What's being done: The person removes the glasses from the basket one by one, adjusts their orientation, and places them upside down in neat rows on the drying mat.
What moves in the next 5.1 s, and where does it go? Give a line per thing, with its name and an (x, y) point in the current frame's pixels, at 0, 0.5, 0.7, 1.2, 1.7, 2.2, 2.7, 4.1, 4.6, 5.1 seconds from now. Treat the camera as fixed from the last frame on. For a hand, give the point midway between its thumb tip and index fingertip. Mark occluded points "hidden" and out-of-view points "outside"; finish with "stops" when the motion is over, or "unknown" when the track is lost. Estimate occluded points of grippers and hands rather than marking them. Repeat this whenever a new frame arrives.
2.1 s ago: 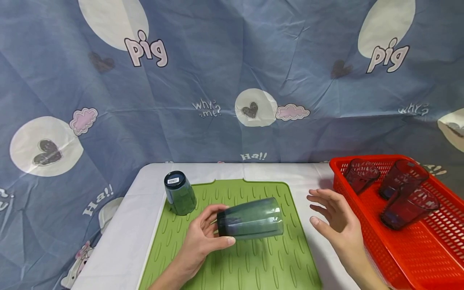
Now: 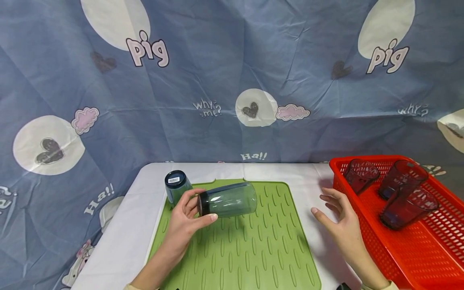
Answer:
translucent dark blue drinking glass: (228, 201) (225, 199) (225, 200) (224, 200) (220, 198) (218, 197) (219, 195) (216, 194) (222, 188) (222, 188)
left hand: (206, 203) (203, 202) (203, 201) (203, 201) (199, 198) (201, 195) (205, 191) (209, 184) (216, 177) (217, 176)
right hand: (314, 199) (311, 200) (308, 202) stops

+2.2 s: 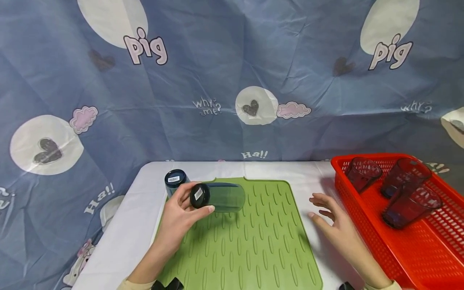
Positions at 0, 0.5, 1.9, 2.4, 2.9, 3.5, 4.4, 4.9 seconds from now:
translucent dark blue drinking glass: (218, 197) (219, 194) (216, 193) (222, 188) stops
left hand: (201, 195) (205, 190) (209, 183) (216, 176) stops

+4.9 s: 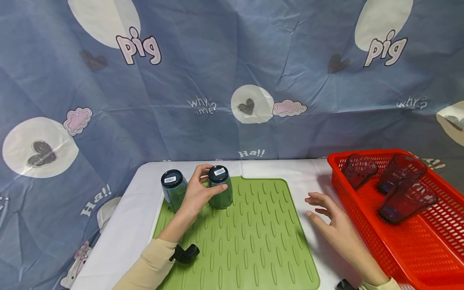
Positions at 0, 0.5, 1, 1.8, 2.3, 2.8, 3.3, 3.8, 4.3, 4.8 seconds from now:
left hand: (215, 176) (211, 179) (206, 185) (205, 199) (216, 213) (220, 222) (219, 222) (220, 222) (222, 225) (225, 228)

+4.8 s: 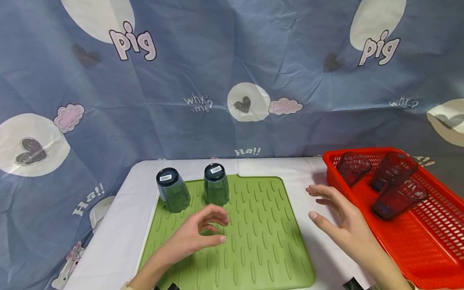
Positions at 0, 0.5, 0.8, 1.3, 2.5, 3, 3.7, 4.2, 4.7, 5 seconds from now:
left hand: (222, 226) (226, 230) (226, 231) (227, 232) stops
right hand: (306, 203) (313, 204) (320, 203) (330, 206) (376, 174) (384, 173) (396, 176) (393, 182) (393, 185) (391, 185)

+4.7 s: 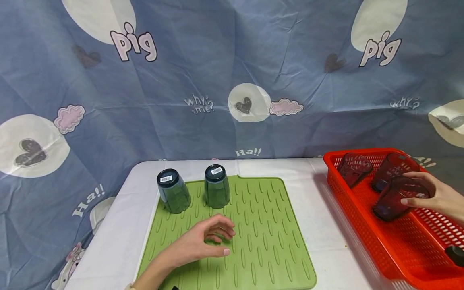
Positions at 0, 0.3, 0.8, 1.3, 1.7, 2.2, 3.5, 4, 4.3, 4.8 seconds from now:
translucent dark blue drinking glass: (400, 198) (400, 198) (399, 198) (398, 197) (399, 198) (402, 192) hidden hidden hidden (394, 174)

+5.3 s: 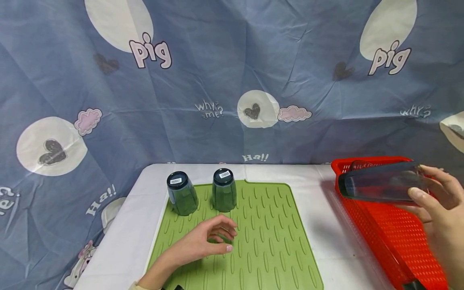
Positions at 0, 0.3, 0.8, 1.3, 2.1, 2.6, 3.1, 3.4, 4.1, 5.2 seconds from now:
translucent dark blue drinking glass: (382, 183) (372, 186) (364, 189) (355, 190) (336, 195) (325, 199) (307, 208) (300, 212) (286, 223) (274, 233)
left hand: (229, 237) (229, 236) (229, 235) (227, 232) (228, 225) (229, 224) (233, 225) (235, 225) (239, 227) (250, 234)
right hand: (410, 179) (402, 181) (392, 184) (381, 184) (363, 188) (351, 194) (331, 202) (324, 206) (309, 217) (294, 225)

